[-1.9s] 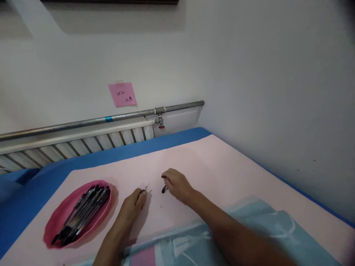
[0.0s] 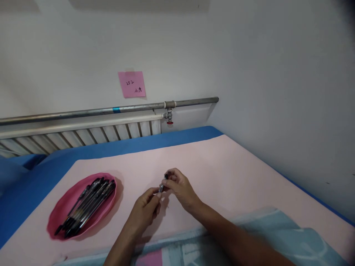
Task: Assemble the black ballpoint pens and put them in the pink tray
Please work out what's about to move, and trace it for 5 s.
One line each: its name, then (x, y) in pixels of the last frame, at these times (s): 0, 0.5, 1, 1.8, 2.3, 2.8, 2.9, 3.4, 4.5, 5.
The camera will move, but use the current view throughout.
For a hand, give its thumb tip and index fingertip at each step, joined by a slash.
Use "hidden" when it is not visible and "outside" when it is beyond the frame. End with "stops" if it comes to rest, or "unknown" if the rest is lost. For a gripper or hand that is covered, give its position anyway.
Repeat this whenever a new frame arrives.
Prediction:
left hand: (162, 192)/(165, 193) (160, 192)/(161, 200) (159, 192)/(160, 200) (158, 193)/(162, 196) (156, 194)/(158, 197) (156, 193)/(159, 200) (156, 194)/(159, 200) (155, 193)/(158, 200) (156, 194)/(157, 201) (155, 196)/(156, 203)
right hand: (164, 180)/(166, 176) (159, 183)/(157, 189) (158, 183)/(156, 189) (163, 175)/(163, 185) (162, 180)/(161, 180) (161, 187)/(158, 184) (161, 186)/(158, 183) (161, 188)/(158, 184) (159, 192)/(159, 189) (159, 193)/(159, 190)

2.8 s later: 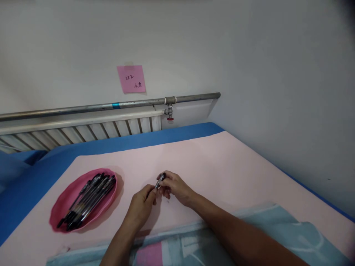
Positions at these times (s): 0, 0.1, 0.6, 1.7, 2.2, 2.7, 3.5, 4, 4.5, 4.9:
right hand: (161, 183)/(158, 179) (161, 181)/(159, 179) (161, 183)/(158, 180) (159, 187)/(159, 185) stops

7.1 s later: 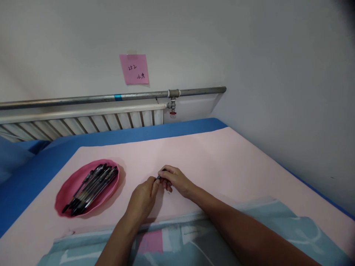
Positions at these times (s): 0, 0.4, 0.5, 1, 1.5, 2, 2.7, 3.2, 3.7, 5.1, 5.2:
right hand: (159, 172)/(160, 176) (158, 171)/(162, 181) (158, 172)/(162, 182) (159, 170)/(161, 180) (159, 171)/(161, 182) stops

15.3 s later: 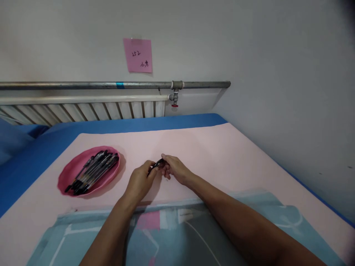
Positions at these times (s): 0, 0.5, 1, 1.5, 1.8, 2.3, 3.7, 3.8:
right hand: (161, 154)/(160, 164) (160, 156)/(159, 167) (160, 157)/(159, 167) (159, 158)/(159, 167) (159, 158)/(160, 168) (159, 159)/(160, 168) (158, 162)/(160, 170) (157, 162)/(160, 170)

